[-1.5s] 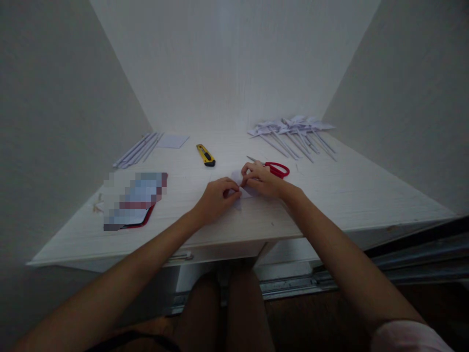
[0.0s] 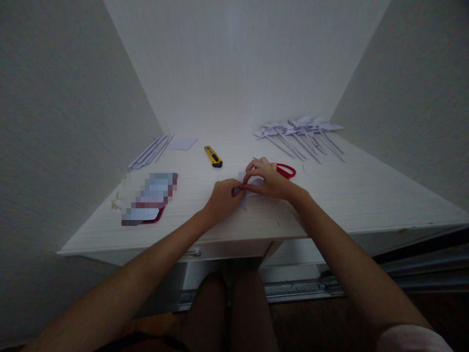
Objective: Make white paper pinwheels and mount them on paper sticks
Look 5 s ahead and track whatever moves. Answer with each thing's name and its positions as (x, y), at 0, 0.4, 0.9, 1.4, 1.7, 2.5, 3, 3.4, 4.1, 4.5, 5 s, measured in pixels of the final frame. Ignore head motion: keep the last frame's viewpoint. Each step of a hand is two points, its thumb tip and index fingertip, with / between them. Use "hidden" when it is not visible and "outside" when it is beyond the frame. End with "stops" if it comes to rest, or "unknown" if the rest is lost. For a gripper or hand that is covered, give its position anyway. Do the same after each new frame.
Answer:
right hand: (242, 187)/(246, 187) (245, 184)/(247, 184) (245, 184)/(246, 184) (244, 186)/(245, 185) (245, 186)/(245, 184) (247, 184)/(242, 175) (248, 186)/(250, 165) (249, 185)/(251, 166) (248, 185)/(248, 171) (252, 181)/(246, 182) (250, 183)/(245, 185)

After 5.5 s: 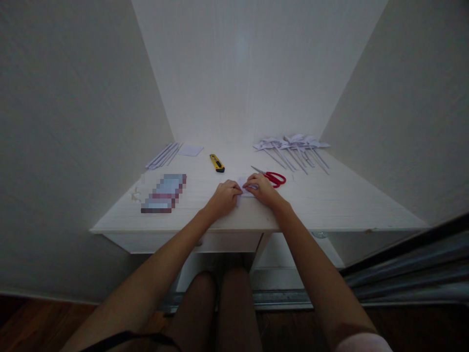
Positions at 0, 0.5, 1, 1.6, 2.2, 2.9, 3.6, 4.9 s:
left hand: (234, 194)/(244, 195) (235, 194)/(244, 195) (235, 194)/(244, 196) (235, 195)/(244, 197) (234, 195)/(243, 194) (222, 188)/(226, 183) (223, 194)/(237, 192) (227, 192)/(240, 192)

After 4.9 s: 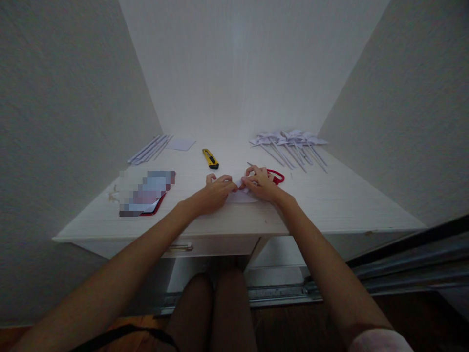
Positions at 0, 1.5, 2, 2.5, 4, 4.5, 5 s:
right hand: (242, 181)/(240, 189) (253, 184)/(256, 195) (248, 191)/(257, 186) (246, 191)/(256, 188) (246, 188)/(241, 187) stops

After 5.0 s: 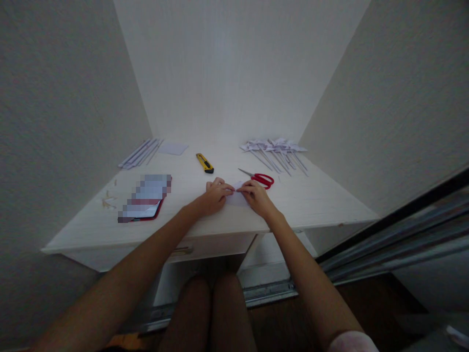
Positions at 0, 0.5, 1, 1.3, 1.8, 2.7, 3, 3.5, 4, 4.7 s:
right hand: (244, 190)/(235, 190) (240, 187)/(232, 183) (239, 186)/(229, 186) (239, 187)/(229, 186) (238, 191)/(227, 187) (239, 188)/(233, 185) (240, 188)/(241, 188) (238, 188)/(239, 189) (238, 188)/(239, 188) (248, 184)/(249, 186)

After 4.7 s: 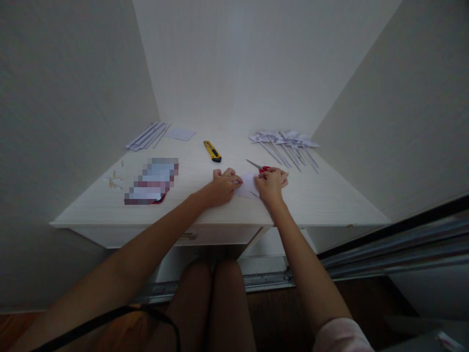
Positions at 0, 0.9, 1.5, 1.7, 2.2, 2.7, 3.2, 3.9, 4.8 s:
left hand: (231, 189)/(242, 189) (230, 188)/(242, 189) (230, 188)/(244, 190) (231, 188)/(243, 190) (230, 188)/(242, 189) (228, 184)/(238, 167) (223, 192)/(235, 176) (241, 196)/(246, 192) (241, 192)/(242, 194)
right hand: (256, 177)/(256, 179) (252, 184)/(246, 184) (250, 184)/(242, 184) (250, 185)/(241, 184) (250, 185)/(241, 184) (253, 184)/(242, 186) (253, 181)/(244, 186) stops

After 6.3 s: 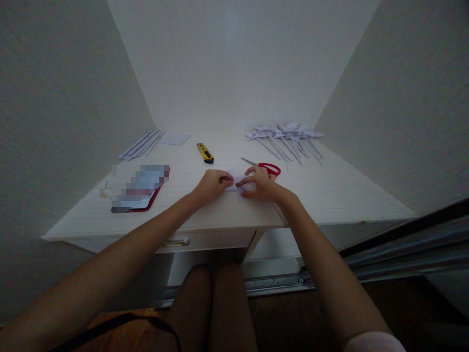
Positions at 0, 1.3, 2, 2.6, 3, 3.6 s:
right hand: (242, 195)/(237, 187) (243, 195)/(238, 187) (241, 185)/(236, 186) stops

